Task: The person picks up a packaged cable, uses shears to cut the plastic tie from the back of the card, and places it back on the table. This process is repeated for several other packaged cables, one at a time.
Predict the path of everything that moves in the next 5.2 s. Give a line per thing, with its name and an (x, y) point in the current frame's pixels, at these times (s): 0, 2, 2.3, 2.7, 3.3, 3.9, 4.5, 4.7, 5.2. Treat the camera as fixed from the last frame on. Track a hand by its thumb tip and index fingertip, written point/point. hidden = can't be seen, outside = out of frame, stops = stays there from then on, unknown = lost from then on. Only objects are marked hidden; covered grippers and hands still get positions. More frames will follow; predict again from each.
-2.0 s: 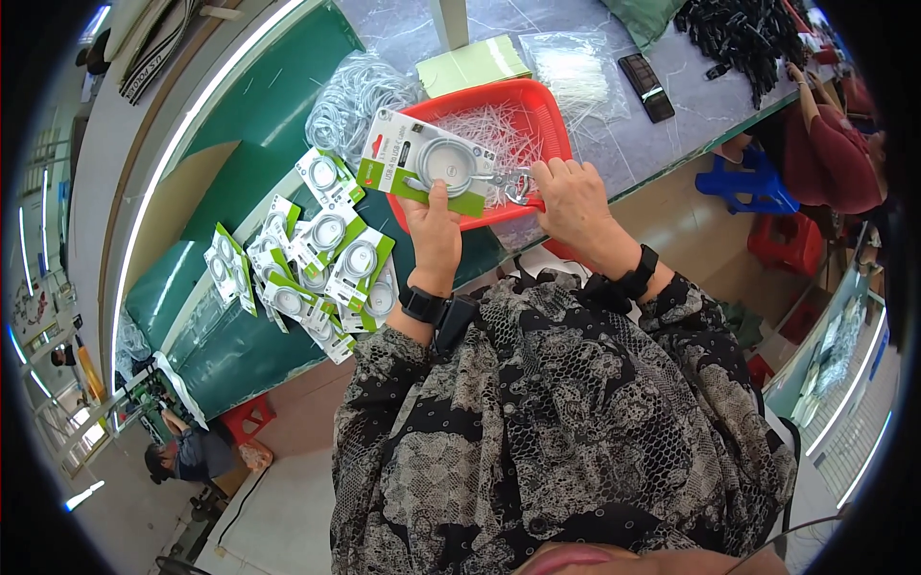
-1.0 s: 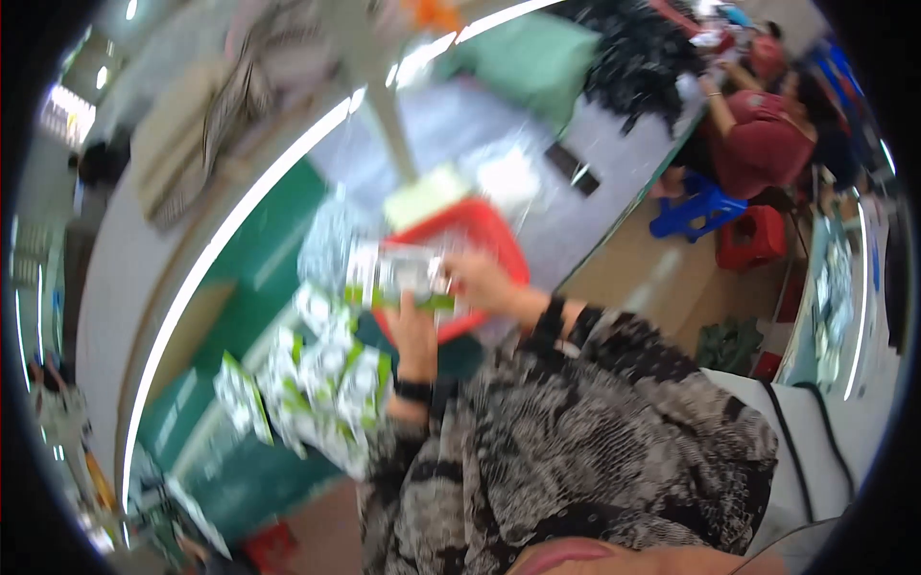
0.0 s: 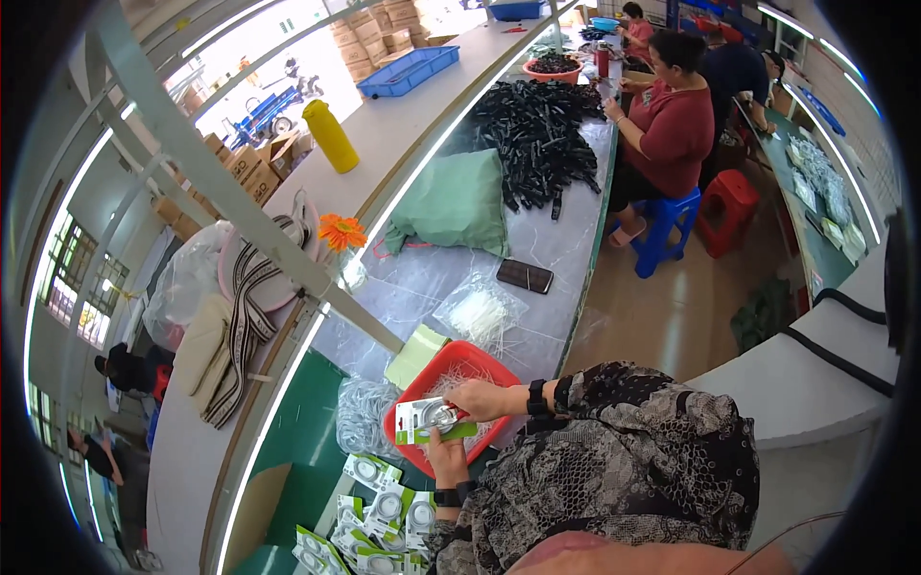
red-handled metal shears: (449, 408) (513, 391) (517, 386) (450, 412) (441, 385) (446, 384) (434, 380) (438, 358) (444, 350)
white cable on green-white card: (371, 470) (371, 459) (337, 467) (351, 449) (400, 394) (405, 395) (425, 401) (430, 401) (397, 434)
left hand: (433, 422)/(430, 409) (371, 462)/(366, 468) (345, 475)/(336, 478) (366, 467)/(349, 465) (411, 416)/(396, 410) (419, 421)/(406, 415) (431, 420)/(412, 412) (434, 420)/(414, 412) (387, 433)/(392, 412)
right hand: (460, 417)/(448, 401) (517, 389)/(509, 395) (524, 386)/(515, 392) (459, 425)/(453, 417) (454, 399)/(449, 372) (458, 400)/(455, 374) (434, 381)/(429, 366) (433, 378)/(428, 365) (446, 362)/(440, 355)

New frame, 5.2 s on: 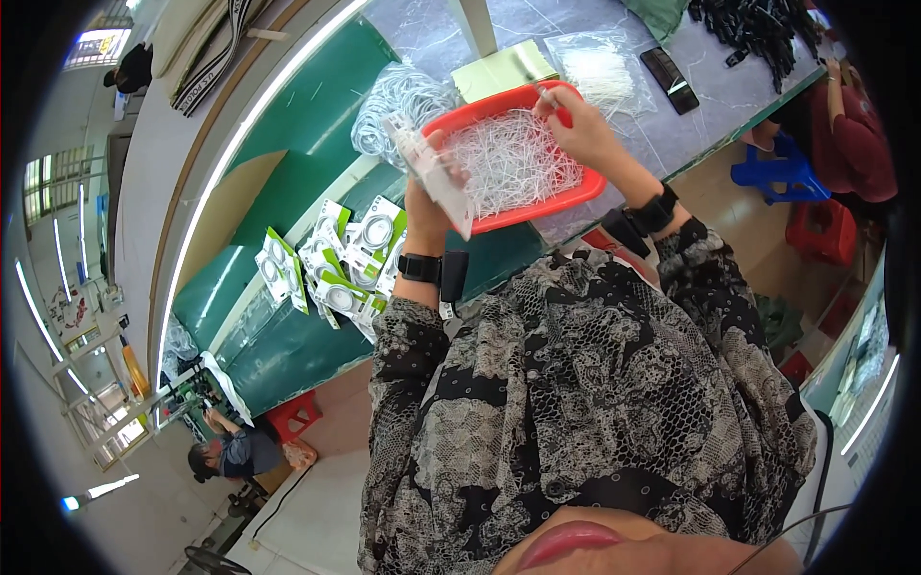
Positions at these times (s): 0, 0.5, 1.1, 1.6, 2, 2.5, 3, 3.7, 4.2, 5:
red-handled metal shears: (548, 98) (447, 105) (445, 124) (466, 170) (540, 172) (532, 182) (524, 181) (525, 186) (534, 203) (559, 182)
white cable on green-white card: (432, 175) (462, 200) (467, 210) (486, 220) (461, 191) (485, 189) (502, 198) (512, 203) (497, 192) (483, 189)
left hand: (417, 167)/(434, 140) (443, 173)/(489, 156) (458, 183)/(497, 174) (458, 188)/(487, 173) (452, 169)/(469, 147) (481, 167)/(487, 152) (500, 181)/(505, 164) (508, 182)/(509, 170) (495, 174)/(493, 163) (469, 193)/(462, 182)
right hand: (542, 113)/(540, 101) (442, 140)/(442, 118) (448, 149)/(439, 127) (469, 190)/(451, 175) (560, 184)/(554, 156) (547, 201)/(548, 176) (542, 197)/(537, 175) (547, 208)/(545, 191) (554, 220)/(541, 195) (552, 203)/(549, 189)

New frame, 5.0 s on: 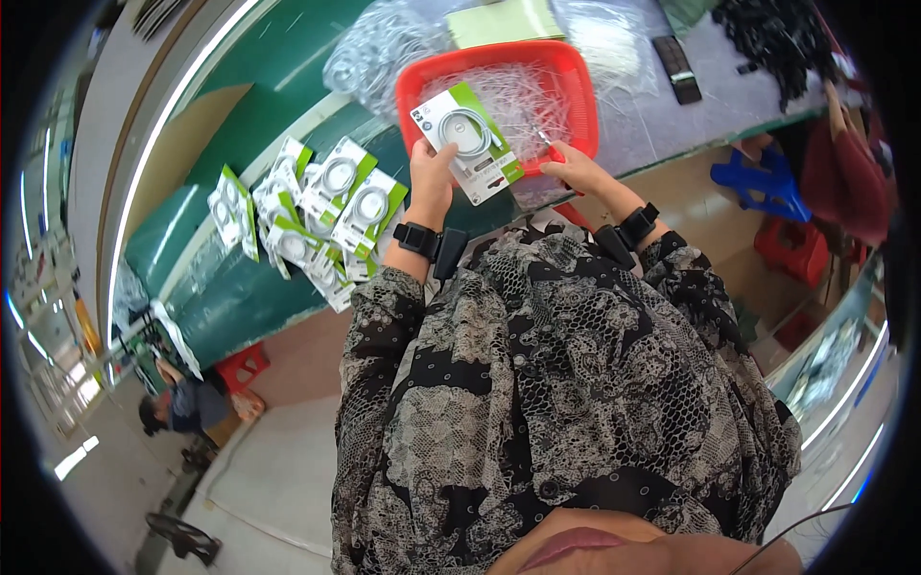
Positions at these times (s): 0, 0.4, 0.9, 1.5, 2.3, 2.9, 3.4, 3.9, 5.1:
red-handled metal shears: (550, 147) (528, 132) (548, 137) (565, 154) (538, 115) (543, 97) (520, 82) (498, 85) (517, 110)
white cable on green-white card: (466, 139) (383, 275) hidden hidden hidden hidden hidden hidden hidden
white cable on green-white card: (338, 175) (338, 175) (338, 175) (328, 162) (453, 104) (469, 108) (470, 103) (471, 107) (455, 116)
left hand: (451, 142)/(445, 128) (375, 286)/(364, 274) (344, 215)/(334, 205) (322, 175)/(312, 162) (435, 110)/(424, 111) (467, 120)/(437, 117) (466, 104)/(442, 103) (450, 106)/(445, 106) (445, 90)/(479, 72)
right hand: (539, 167)/(537, 152) (524, 154)/(522, 144) (541, 160)/(546, 141) (552, 172)/(557, 150) (565, 146)/(564, 87) (583, 99)/(557, 58) (562, 85)/(547, 59) (516, 90)/(499, 66) (542, 136)/(540, 105)

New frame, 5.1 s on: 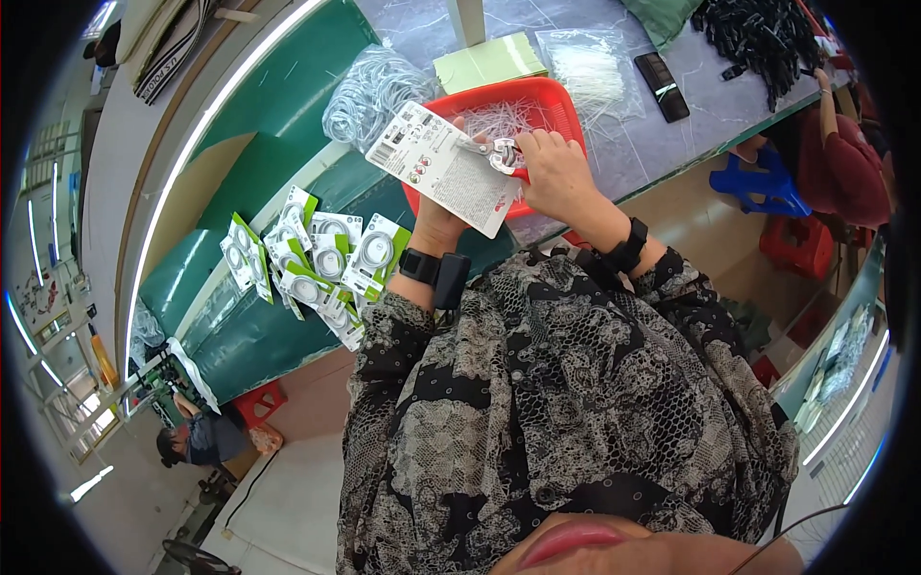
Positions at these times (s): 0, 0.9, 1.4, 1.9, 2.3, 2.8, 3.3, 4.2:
red-handled metal shears: (502, 154) (507, 181) (516, 204) (523, 212) (518, 208) (530, 186) (533, 168) (512, 187)
white cable on green-white card: (443, 167) (482, 199) (472, 186) (478, 187) (476, 184) (459, 171) (420, 357) hidden
white cable on green-white card: (374, 254) (374, 254) (374, 254) (374, 254) (374, 254) (374, 254) (374, 254) (321, 260)
left hand: (432, 143)/(463, 121) (486, 182)/(497, 165) (476, 165)/(478, 151) (476, 167)/(478, 155) (475, 176)/(462, 157) (441, 185)/(436, 172) (402, 351)/(386, 342) (310, 274)/(302, 281)
right hand: (528, 176)/(523, 146) (526, 203)/(525, 186) (537, 218)/(529, 193) (531, 234)/(524, 214) (527, 230)/(523, 212) (523, 206)/(525, 192) (528, 188)/(527, 173) (521, 211)/(514, 177)

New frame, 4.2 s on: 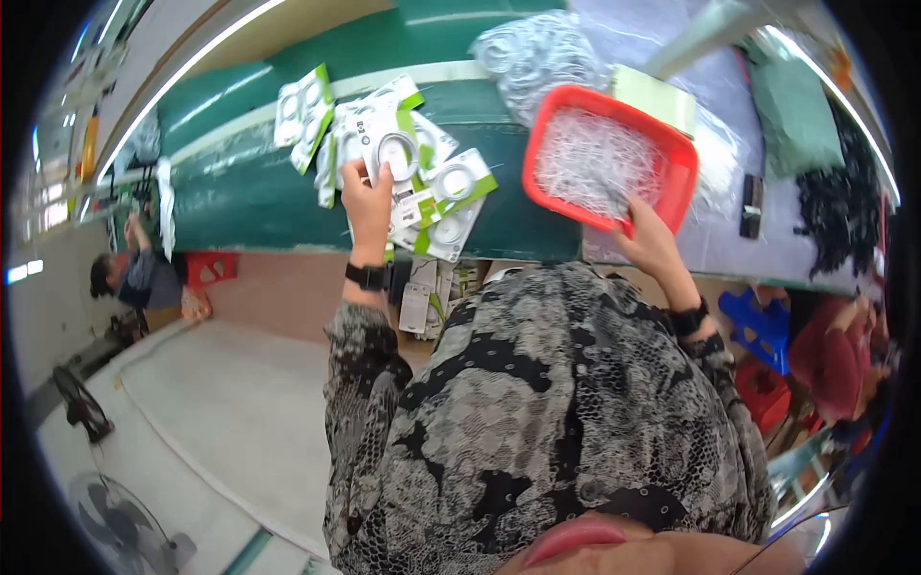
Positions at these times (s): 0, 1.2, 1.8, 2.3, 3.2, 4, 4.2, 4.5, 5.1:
red-handled metal shears: (619, 206) (638, 185) (637, 189) (636, 192) (676, 165) (681, 149) (638, 128) (631, 195) (644, 215)
white cable on green-white card: (391, 161) (572, 140) (579, 146) (573, 143) (541, 151) (559, 183) (570, 210) (570, 236) (570, 178)
left hand: (385, 166)/(370, 169) (586, 171)/(569, 157) (598, 179)/(582, 163) (580, 166)/(571, 147) (555, 134)/(567, 122) (608, 165)/(630, 164) (616, 193)/(640, 203) (609, 210)/(631, 218) (607, 159)/(619, 145)
right hand: (616, 230)/(624, 199) (637, 212)/(656, 180) (635, 210)/(646, 194) (631, 212)/(640, 192) (670, 176)/(680, 167) (649, 169)/(656, 150) (627, 151)/(637, 132) (624, 204)/(629, 182) (649, 239)/(660, 217)

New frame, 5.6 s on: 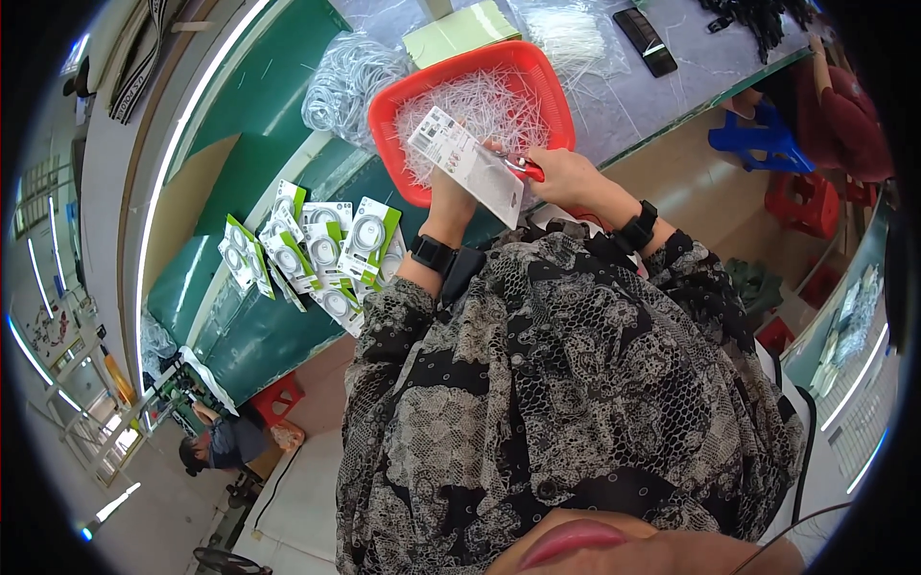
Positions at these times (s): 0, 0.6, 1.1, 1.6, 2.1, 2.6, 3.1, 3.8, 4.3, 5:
red-handled metal shears: (520, 165) (492, 157) (503, 165) (505, 173) (506, 172) (521, 176) (506, 150) (525, 156) (457, 177) (447, 145)
white cable on green-white card: (466, 165) (466, 164) (461, 158) (458, 152) (457, 149) (468, 150) (395, 271) hidden hidden hidden
white cable on green-white card: (367, 237) (367, 237) (367, 237) (367, 237) (367, 237) (367, 237) (367, 237) (373, 230) (362, 204) (393, 198)
left hand: (462, 140)/(463, 121) (462, 142)/(464, 120) (452, 137)/(449, 120) (447, 133)/(440, 115) (450, 132)/(440, 113) (459, 133)/(447, 115) (385, 279)/(374, 275) (369, 230)/(355, 222) (357, 201)/(343, 197) (385, 180)/(372, 170)
right hand: (532, 178)/(535, 164) (507, 177)/(495, 146) (511, 187)/(508, 168) (516, 194)/(518, 172) (521, 191)/(516, 170) (528, 191)/(525, 174) (505, 171)/(509, 165) (523, 180)/(530, 169) (482, 188)/(467, 159) (474, 122)/(448, 105)

